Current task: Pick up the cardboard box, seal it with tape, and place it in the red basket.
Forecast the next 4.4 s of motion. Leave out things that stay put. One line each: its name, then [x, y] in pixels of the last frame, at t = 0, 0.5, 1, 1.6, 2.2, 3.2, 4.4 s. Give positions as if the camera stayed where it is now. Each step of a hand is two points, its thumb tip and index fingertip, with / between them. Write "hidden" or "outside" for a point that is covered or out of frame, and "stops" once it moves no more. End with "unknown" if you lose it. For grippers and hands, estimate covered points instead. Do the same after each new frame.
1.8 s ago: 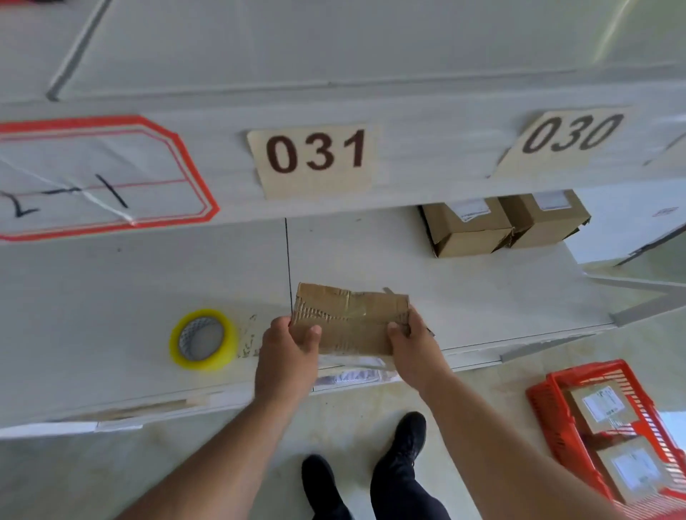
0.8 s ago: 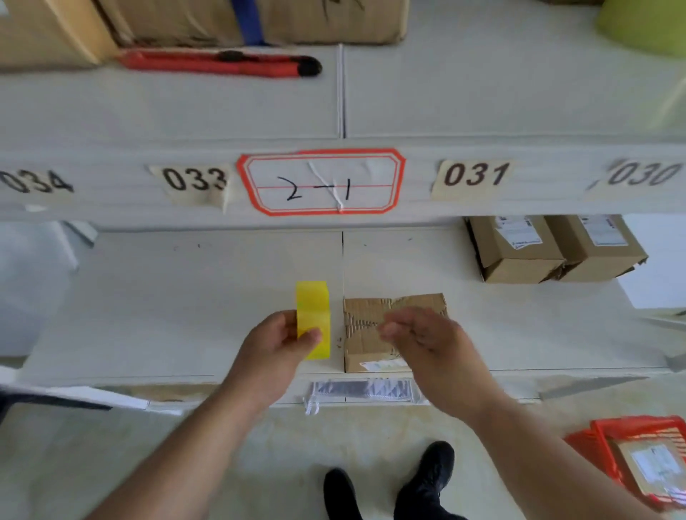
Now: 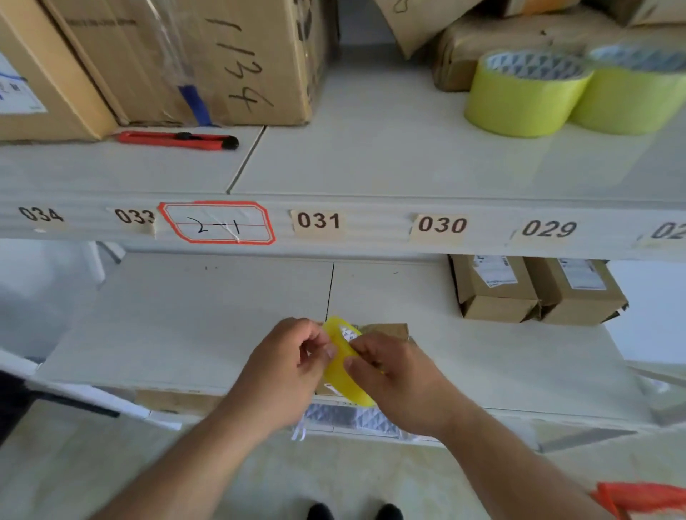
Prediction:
small brown cardboard box: [381, 341] [381, 341] [381, 341] [381, 341] [381, 341] [381, 341] [369, 352]
yellow tape roll: [347, 361] [378, 350] [385, 337] [451, 326] [448, 335] [447, 351] [440, 364]
left hand: [329, 346]/[325, 352] [333, 337]/[336, 335] [304, 317]/[313, 327] [290, 341]/[295, 348] [294, 340]/[299, 348] [305, 343]/[312, 350] [386, 376]/[363, 316]
right hand: [349, 358]/[368, 373] [362, 332]/[359, 323] [363, 338]/[375, 330] [399, 316]/[454, 321] [402, 319]/[452, 327] [401, 337]/[448, 345] [417, 344]/[442, 362]

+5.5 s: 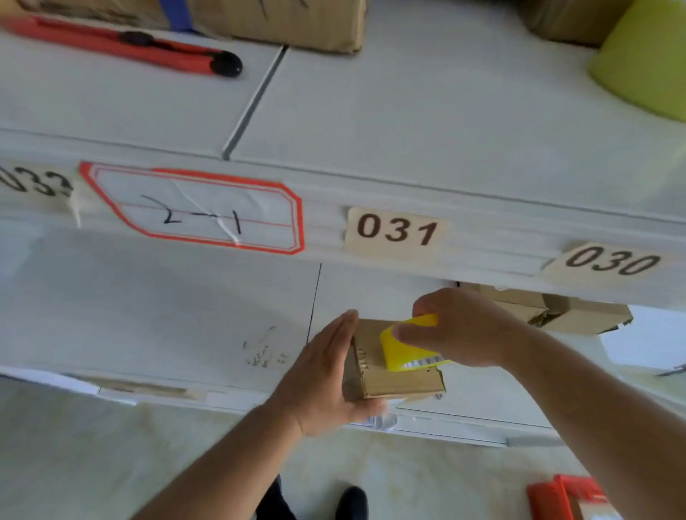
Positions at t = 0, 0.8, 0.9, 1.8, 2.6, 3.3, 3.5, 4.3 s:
small brown cardboard box: [390, 365] [385, 363] [383, 364] [356, 361] [369, 363] [347, 387] [347, 382] [348, 367]
yellow tape roll: [415, 344] [442, 340] [439, 340] [450, 336] [436, 374] [325, 358] [332, 354] [428, 361]
left hand: [383, 408]/[355, 311] [320, 376]/[332, 361] [320, 374]/[331, 363] [360, 393]/[334, 306] [383, 402]/[379, 311] [325, 405]/[325, 322] [321, 403]/[318, 328] [325, 403]/[316, 325]
right hand: [393, 327]/[426, 334] [425, 321]/[441, 325] [416, 321]/[435, 327] [409, 325]/[452, 324] [395, 352]/[419, 346] [299, 345]/[332, 347] [305, 342]/[348, 345] [399, 349]/[435, 354]

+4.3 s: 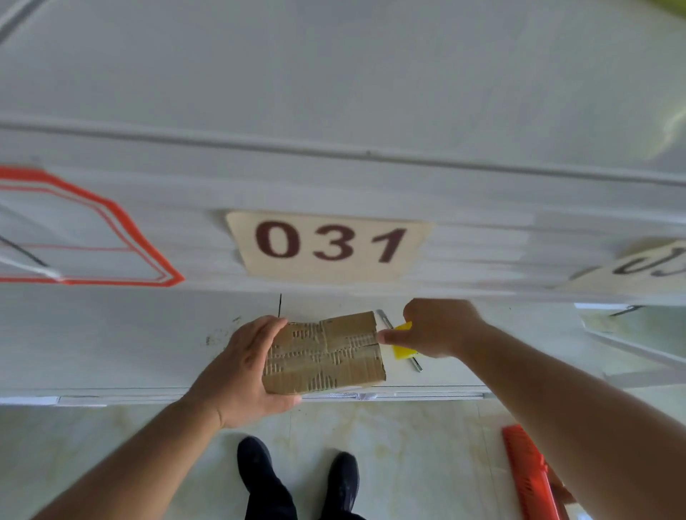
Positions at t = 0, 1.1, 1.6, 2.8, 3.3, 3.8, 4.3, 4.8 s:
small brown cardboard box: [324, 354] [357, 359] [342, 343] [319, 360] [299, 357] [347, 374] stops
yellow tape roll: [407, 341] [364, 331] [427, 310] [396, 343] [337, 340] [346, 344] [341, 345] [338, 348]
slim black and silver cutter: [400, 341] [400, 341] [400, 341] [400, 341] [400, 341] [400, 341] [424, 336] [425, 343]
left hand: [300, 399]/[283, 315] [348, 384]/[331, 295] [343, 376]/[319, 291] [327, 345]/[338, 285] [304, 314]/[304, 344] [385, 314]/[365, 310] [372, 316]/[371, 306] [389, 322]/[369, 321]
right hand: [376, 332]/[414, 332] [326, 309]/[360, 311] [388, 304]/[421, 306] [389, 326]/[375, 329] [355, 294]/[331, 322] [407, 323]/[372, 354] [416, 353]/[413, 344] [376, 345]/[379, 355]

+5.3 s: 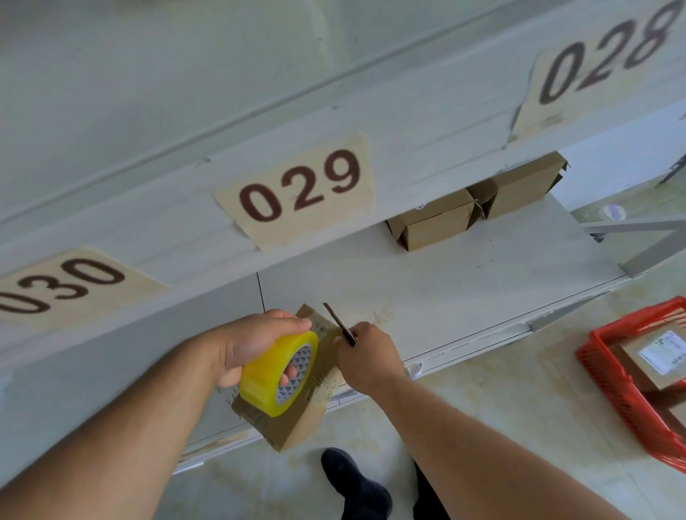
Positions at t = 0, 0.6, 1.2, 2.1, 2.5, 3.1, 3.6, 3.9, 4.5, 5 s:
small brown cardboard box: [295, 386] [295, 386] [295, 386] [295, 386] [291, 385] [295, 382] [293, 365] [284, 367] [297, 361] [283, 358]
yellow tape roll: [280, 370] [279, 372] [279, 374] [277, 381] [272, 387] [267, 386] [182, 404] [190, 425] [165, 477] outside
slim black and silver cutter: [342, 327] [345, 340] [343, 347] [384, 314] [395, 322] stops
left hand: [313, 324]/[306, 332] [311, 332]/[310, 336] [313, 333]/[310, 338] [307, 340]/[306, 343] [302, 345]/[297, 341] [286, 342]/[287, 340] [165, 353]/[158, 348] [155, 381]/[147, 367] [150, 421]/[136, 390] [159, 452]/[118, 397]
right hand: [342, 334]/[345, 344] [354, 341]/[363, 355] [352, 351]/[359, 369] [389, 317]/[396, 322] [310, 315]/[323, 324] [309, 348]/[335, 308] [295, 434]/[297, 383] [243, 447]/[281, 355] [307, 407]/[284, 367] outside/[198, 437]

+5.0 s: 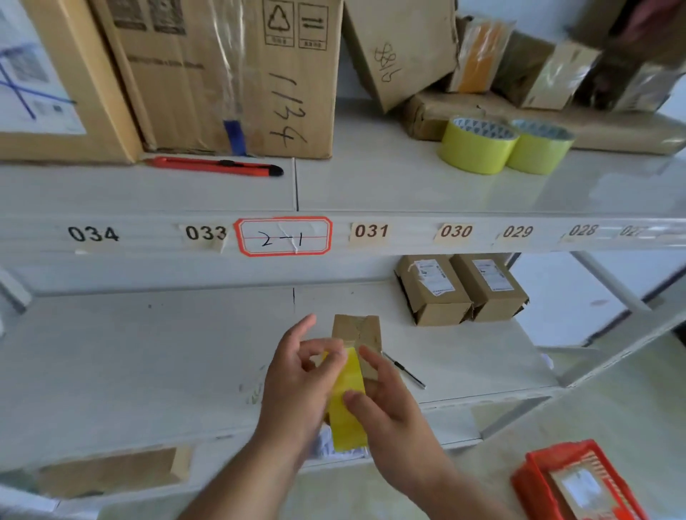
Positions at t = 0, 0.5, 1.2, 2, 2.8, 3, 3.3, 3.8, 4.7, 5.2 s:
yellow tape roll: [346, 398] [368, 413] [386, 422] [395, 433] [392, 436] [392, 433] [392, 434] [394, 438] [348, 403] [276, 372]
left hand: [341, 347]/[316, 312] [349, 350]/[340, 320] [359, 365]/[365, 350] [390, 372]/[384, 351] [352, 358]/[362, 352] [371, 370]/[371, 349] [378, 369]/[375, 348] [379, 372]/[378, 377] [345, 368]/[367, 399] [284, 375]/[275, 395]
right hand: [346, 396]/[355, 350] [356, 385]/[349, 359] [378, 385]/[368, 377] [382, 398]/[373, 391] [385, 401]/[372, 388] [382, 397]/[368, 382] [382, 394]/[367, 382] [381, 404]/[369, 390] [353, 379]/[352, 366] [352, 368]/[348, 387]

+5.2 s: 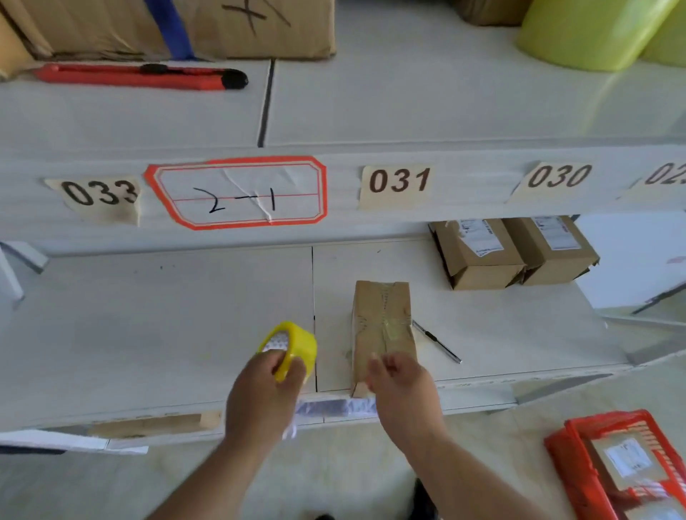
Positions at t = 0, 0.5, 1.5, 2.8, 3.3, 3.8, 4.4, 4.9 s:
small brown cardboard box: [383, 336] [386, 332] [380, 337] [373, 346] [395, 327] [389, 335] [397, 320] [392, 324]
yellow tape roll: [287, 353] [240, 345] stops
left hand: [295, 359]/[286, 379] [283, 334]/[280, 340] [342, 333]/[344, 342] [333, 319]/[329, 356] [338, 323]/[351, 343] [350, 323]/[355, 350] [353, 342]/[366, 347] [353, 308]/[361, 326]
right hand: [376, 353]/[371, 375] [411, 366]/[402, 382] [387, 315]/[400, 286] [386, 299]/[385, 323] [366, 384]/[360, 362] [376, 323]/[400, 289] [401, 310]/[399, 304] [371, 356]/[372, 323]

